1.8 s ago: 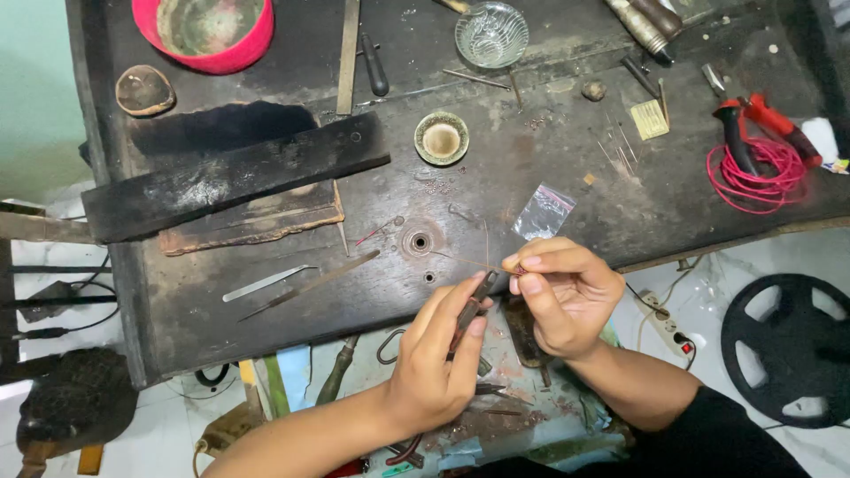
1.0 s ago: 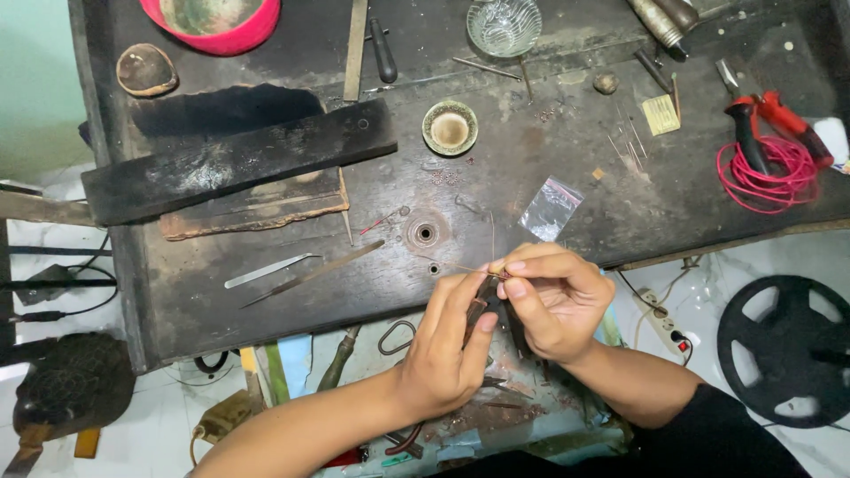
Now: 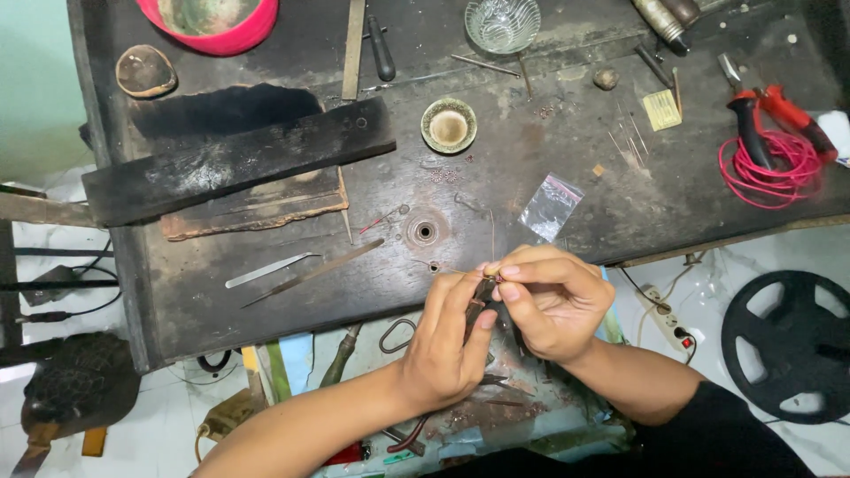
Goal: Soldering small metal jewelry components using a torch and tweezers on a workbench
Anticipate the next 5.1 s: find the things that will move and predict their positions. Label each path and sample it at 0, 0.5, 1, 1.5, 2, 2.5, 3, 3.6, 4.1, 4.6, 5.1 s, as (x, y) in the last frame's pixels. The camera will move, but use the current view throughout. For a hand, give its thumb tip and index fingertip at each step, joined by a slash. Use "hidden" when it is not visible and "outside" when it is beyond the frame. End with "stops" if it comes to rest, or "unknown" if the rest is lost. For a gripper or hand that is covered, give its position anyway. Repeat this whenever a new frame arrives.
small pliers with dark red handles: (478, 301) (480, 306) (479, 309) (480, 313) (477, 307) (476, 305) (469, 295) (454, 290) (414, 239) (430, 255) (450, 295)
thin copper wire piece: (495, 275) (494, 279) (493, 285) (495, 290) (494, 283) (494, 278) (489, 263) (475, 256) (453, 233) (459, 227) (485, 264)
left hand: (485, 318)/(480, 274) (487, 322)/(484, 280) (489, 323)/(482, 278) (490, 323)/(485, 278) (487, 319)/(484, 276) (485, 318)/(485, 275) (480, 305)/(476, 267) (477, 297)/(463, 275) (431, 238)/(426, 242) (438, 255)/(441, 259) (464, 282)/(464, 287)
right hand: (505, 283)/(507, 275) (507, 289)/(509, 281) (507, 295)/(509, 285) (508, 302)/(510, 294) (502, 291)/(505, 283) (501, 285)/(502, 278) (495, 266)/(496, 261) (482, 245)/(490, 225) (458, 240)/(457, 229) (463, 240)/(461, 216) (474, 280)/(486, 258)

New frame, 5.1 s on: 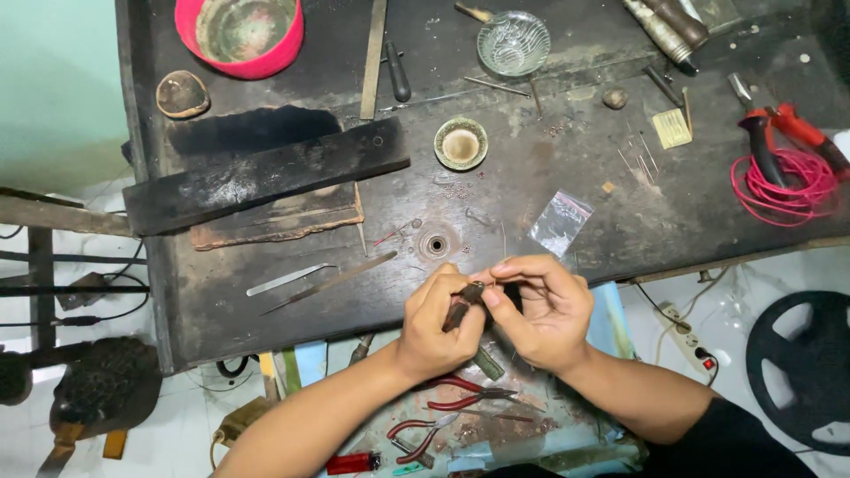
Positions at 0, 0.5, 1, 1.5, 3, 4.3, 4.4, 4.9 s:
small pliers with dark red handles: (460, 307) (465, 321) (457, 331) (457, 339) (458, 323) (482, 407) stops
metal shears with loop handles: (429, 344) (429, 344) (429, 344) (429, 344) (429, 344) (429, 344) (429, 344) (467, 383)
thin copper wire piece: (494, 278) (504, 301) (497, 325) (494, 337) (493, 316) (502, 233) (500, 234) (511, 237)
left hand: (473, 295)/(473, 299) (484, 313)/(483, 314) (484, 324)/(487, 327) (483, 339)/(480, 342) (485, 326)/(487, 323) (434, 363)/(434, 359) (414, 363)/(419, 355) (413, 375)/(416, 358)
right hand: (483, 293)/(495, 272) (498, 313)/(508, 300) (496, 344)/(507, 316) (492, 352)/(504, 337) (482, 327)/(496, 315) (503, 237)/(510, 227) (503, 237)/(511, 227) (519, 235)/(525, 225)

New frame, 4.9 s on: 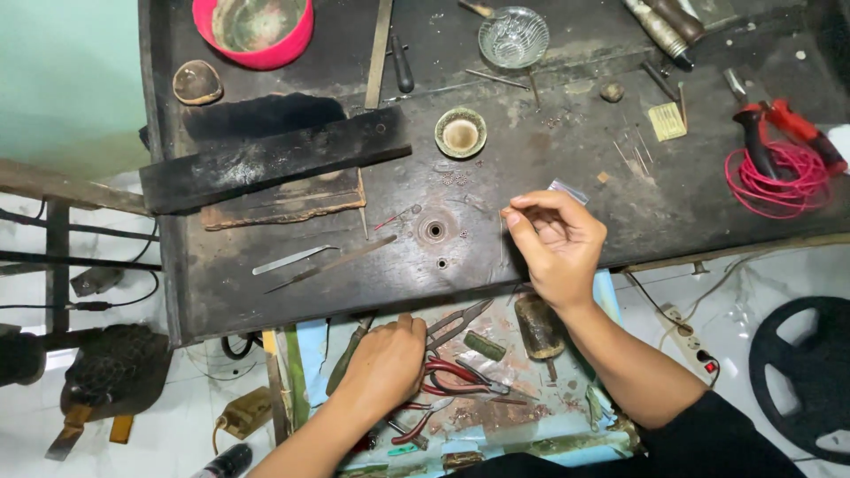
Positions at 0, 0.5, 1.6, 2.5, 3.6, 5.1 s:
metal shears with loop handles: (448, 328) (449, 331) (470, 308) (464, 306) (488, 343) (446, 327)
thin copper wire piece: (503, 216) (521, 209) (497, 241) (493, 242) (527, 194) (477, 257)
left hand: (409, 355)/(413, 340) (416, 355)/(406, 342) (471, 352)/(464, 346) (463, 349)/(449, 352) (453, 373)/(437, 368) (446, 338)/(423, 339)
right hand: (511, 215)/(517, 205) (522, 211)/(528, 201) (500, 250)/(506, 242) (491, 255)/(497, 247) (541, 192)/(535, 173) (484, 264)/(496, 242)

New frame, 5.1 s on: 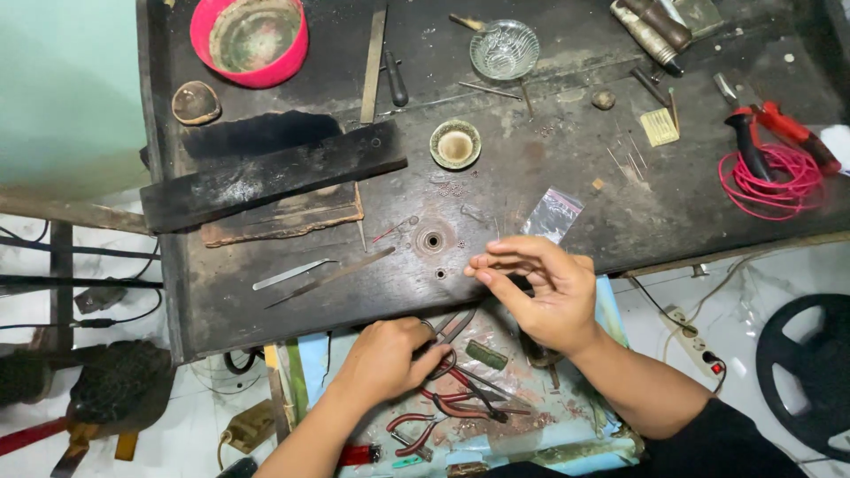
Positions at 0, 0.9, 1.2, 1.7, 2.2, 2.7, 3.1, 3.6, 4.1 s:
metal shears with loop handles: (446, 337) (422, 343) stops
thin copper wire piece: (473, 268) (447, 273) (443, 277) (444, 273) (445, 279) (424, 257) (437, 267) (445, 281) (447, 285)
tiny metal jewelry setting: (461, 244) (461, 244) (461, 244) (461, 244) (461, 244) (461, 244) (458, 246) (449, 276) (451, 280)
left hand: (447, 348)/(424, 350) (443, 282)/(446, 281) (439, 284)/(444, 283) (441, 275)/(446, 273) (439, 277)/(450, 278) (420, 257)/(421, 260) (434, 267)/(438, 270) (438, 283)/(443, 288) (442, 286)/(447, 291)
right hand: (481, 274)/(491, 252) (450, 279)/(451, 272) (445, 282)/(448, 277) (445, 278)/(449, 262) (445, 284)/(454, 272) (469, 254)/(467, 226) (461, 250)/(455, 240) (452, 279)/(450, 268) (450, 283)/(455, 275)

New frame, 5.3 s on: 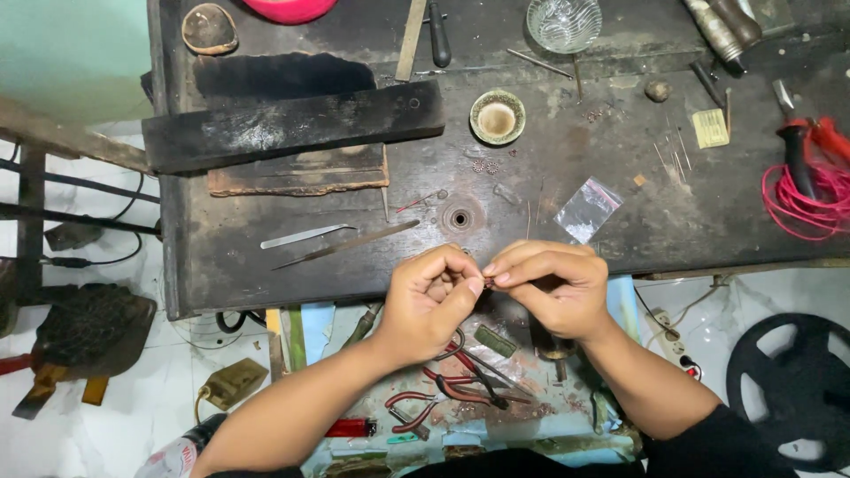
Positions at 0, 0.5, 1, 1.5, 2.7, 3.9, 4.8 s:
left hand: (479, 279)/(479, 281) (482, 284)/(482, 288) (481, 284)/(481, 286) (482, 285)/(482, 285) (492, 291)/(491, 284) stops

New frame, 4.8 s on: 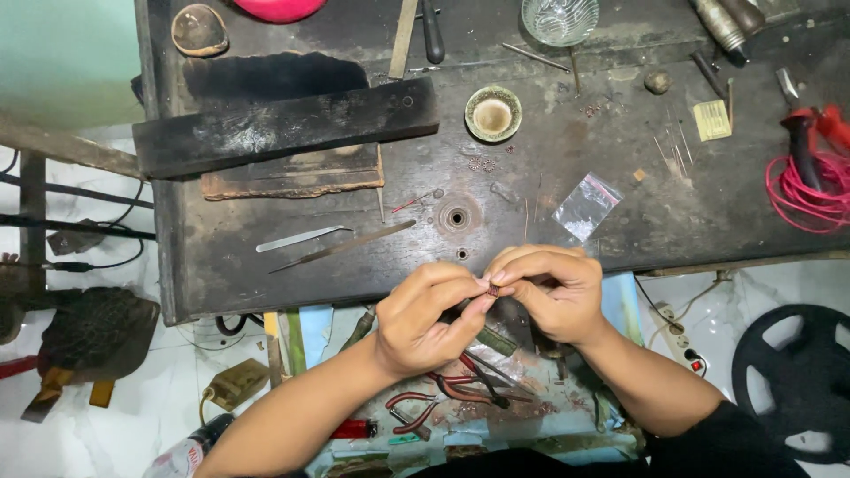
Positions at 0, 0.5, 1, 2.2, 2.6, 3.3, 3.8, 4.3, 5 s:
thin copper wire piece: (490, 287) (489, 286) (490, 286) (489, 291) (491, 293) (489, 289) (489, 279) (487, 282) (487, 266)
tiny metal jewelry setting: (494, 289) (493, 289) (494, 289) (493, 293) (495, 294) (491, 290) (492, 280) (489, 283) (489, 266)
left hand: (486, 294)/(484, 287) (485, 295)/(483, 290) (485, 296)/(483, 291) (484, 296)/(483, 292) (481, 295)/(482, 292) (481, 290)/(481, 288) (479, 283)/(482, 281) (485, 284)/(486, 282) (480, 272)/(484, 263)
right hand: (496, 284)/(496, 286) (494, 285)/(496, 287) (494, 287)/(497, 288) (499, 299)/(500, 296) (493, 302)/(505, 290) (491, 293)/(499, 286) (490, 284)/(499, 281) (492, 284)/(497, 284) (491, 269)/(501, 249)

